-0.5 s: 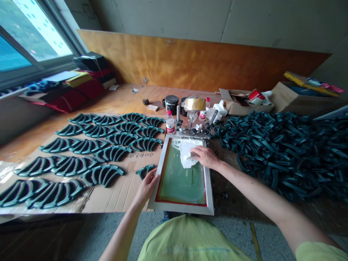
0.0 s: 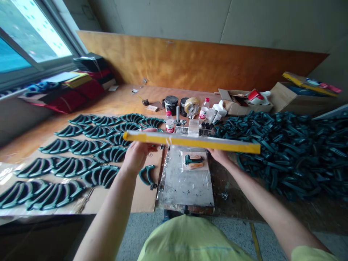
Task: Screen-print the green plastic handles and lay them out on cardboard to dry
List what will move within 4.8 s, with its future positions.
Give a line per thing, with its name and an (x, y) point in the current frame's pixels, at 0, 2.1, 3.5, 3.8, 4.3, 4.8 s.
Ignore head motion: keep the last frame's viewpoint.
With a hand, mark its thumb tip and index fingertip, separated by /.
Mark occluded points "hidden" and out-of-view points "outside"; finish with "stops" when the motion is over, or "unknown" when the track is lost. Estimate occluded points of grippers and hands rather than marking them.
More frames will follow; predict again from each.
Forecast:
screen printing frame: (190, 141) (184, 174) (184, 173) (190, 126) (193, 125) (193, 125)
small squeegee: (194, 127) (193, 138) (193, 133) stops
green plastic handle: hidden hidden hidden (193, 160) (162, 183) (127, 187)
left hand: (143, 130)/(154, 133) (160, 171)/(156, 165) (153, 159)/(157, 158) (145, 122)/(157, 129) (160, 181)/(164, 184) (135, 183)/(133, 194)
right hand: (207, 147)/(207, 147) (199, 144)/(197, 134) (201, 134)/(199, 124) (201, 157)/(202, 151) (196, 174)/(191, 172) (244, 164)/(241, 162)

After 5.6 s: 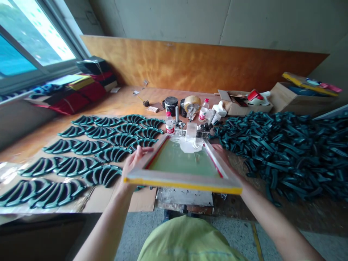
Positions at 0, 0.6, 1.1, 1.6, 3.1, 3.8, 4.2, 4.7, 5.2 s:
screen printing frame: (184, 159) (182, 174) (182, 174) (184, 154) (197, 125) stops
small squeegee: (191, 130) (191, 159) (192, 162) (192, 130) stops
green plastic handle: (150, 172) (150, 172) (150, 172) (150, 172) (150, 172) (150, 172) (150, 172) (150, 172) (148, 162)
green plastic handle: (142, 176) (142, 176) (142, 176) (142, 176) (142, 176) (142, 176) (142, 176) (143, 174) (141, 166)
green plastic handle: (135, 181) (135, 181) (135, 181) (135, 181) (135, 181) (135, 181) (135, 181) (136, 177) (134, 166)
green plastic handle: (127, 186) (127, 186) (127, 186) (127, 186) (127, 186) (128, 186) (128, 186) (129, 182) (126, 168)
green plastic handle: hidden hidden hidden hidden (120, 194) (115, 197) (121, 193) (122, 193) (119, 174)
green plastic handle: hidden hidden hidden hidden (231, 161) (220, 163) (217, 162) (206, 165) (199, 162)
left hand: (144, 149)/(152, 151) (158, 174)/(158, 169) (159, 173)/(159, 170) (142, 141)/(153, 143) (129, 187)/(130, 195) (126, 192)/(121, 200) (133, 185)/(128, 197) (150, 176)/(141, 180) (145, 174)/(139, 171)
right hand: (208, 150)/(204, 147) (198, 158)/(193, 161) (196, 161)/(191, 162) (207, 138)/(207, 136) (230, 164)/(230, 163) (221, 168)/(220, 164) (217, 168)/(216, 163) (207, 169)/(205, 166) (201, 166)/(199, 163)

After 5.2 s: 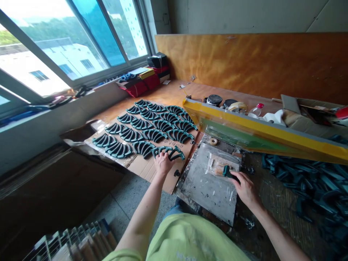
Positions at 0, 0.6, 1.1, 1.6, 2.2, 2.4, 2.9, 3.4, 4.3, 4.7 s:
screen printing frame: (247, 133) (247, 133) (247, 133) (215, 170) (207, 177) (207, 177) (207, 178) (233, 133) (228, 129) (228, 129)
small squeegee: (233, 136) (233, 136) (233, 136) (233, 136) (221, 152) (228, 169) (225, 153) hidden hidden hidden
green plastic handle: (166, 150) (172, 146) hidden hidden (171, 150) stops
green plastic handle: (161, 150) (167, 144) hidden hidden (166, 148) stops
green plastic handle: (156, 152) (162, 144) hidden hidden (162, 147) stops
green plastic handle: (230, 173) (218, 165) (219, 164) hidden hidden hidden hidden (223, 168) (168, 168) (172, 175)
green plastic handle: hidden hidden hidden hidden hidden hidden hidden hidden (298, 202) (239, 172)
left hand: (173, 161)/(169, 156) (176, 155)/(172, 152) (184, 140)/(180, 136) (185, 140)/(190, 147) (187, 163)/(187, 157) (187, 163)/(187, 158) (188, 161)/(187, 156) (191, 116)/(197, 124) (171, 170)/(167, 177) (178, 142)/(178, 147)
right hand: (231, 178)/(229, 174) (223, 170)/(218, 168) (221, 171)/(217, 162) (250, 168)/(248, 163) (225, 159)/(223, 159) (229, 170)/(225, 173) (223, 159)/(220, 150) (238, 166)/(241, 160) (293, 204)/(300, 202) (240, 177)/(239, 171)

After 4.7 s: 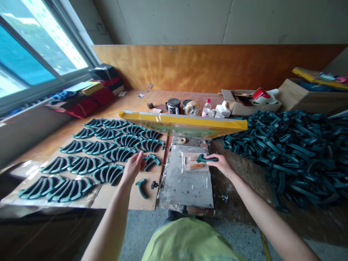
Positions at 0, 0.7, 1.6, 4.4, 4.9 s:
screen printing frame: (185, 126) (183, 166) (183, 174) (182, 166) (183, 174)
small squeegee: hidden (188, 133) (192, 157) (192, 133) (189, 152)
green plastic handle: (206, 159) hidden hidden hidden (135, 189)
left hand: (143, 153)/(146, 158) (143, 156)/(153, 156) (158, 175)/(159, 171) (144, 154)/(152, 155) (159, 174)/(158, 169)

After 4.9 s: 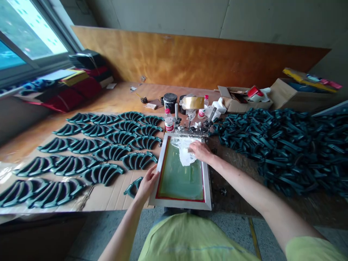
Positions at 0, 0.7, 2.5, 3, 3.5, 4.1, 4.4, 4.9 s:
screen printing frame: (182, 171) (182, 173) (190, 123) (190, 123) (184, 166) (182, 172) stops
small squeegee: (191, 149) (191, 147) hidden hidden (192, 130) (191, 158) (190, 153) (193, 133)
green plastic handle: hidden hidden (230, 147) (189, 157) hidden hidden hidden hidden
left hand: (159, 172)/(157, 167) (158, 171)/(156, 165) (133, 193)/(132, 205) (142, 130)/(145, 133) (146, 151)/(154, 152) (158, 171)/(157, 165) (158, 171)/(157, 166) (152, 161)/(156, 159)
right hand: (193, 151)/(191, 151) (191, 151)/(187, 145) (230, 148)/(227, 147) (189, 161)/(186, 159) unknown

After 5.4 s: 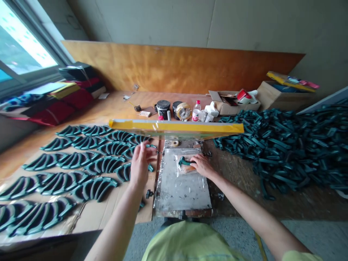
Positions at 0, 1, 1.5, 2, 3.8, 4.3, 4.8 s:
screen printing frame: (178, 130) (178, 130) (178, 130) (180, 160) (183, 137) (192, 127) (192, 127)
green plastic handle: (186, 162) (113, 218) (118, 207) stops
green plastic handle: hidden (217, 144) (185, 163) hidden (188, 163) (169, 184) (140, 198)
left hand: (148, 147)/(154, 148) (119, 214)/(123, 224) (124, 182)/(125, 190) (135, 151)/(148, 156) (134, 136)/(146, 138) (170, 182)/(172, 186) unknown
right hand: (191, 166)/(189, 163) (217, 143)/(216, 143) (190, 165)/(185, 163) (204, 152)/(200, 146) (200, 151)/(201, 150) (179, 185)/(176, 183) (225, 141)/(220, 138)

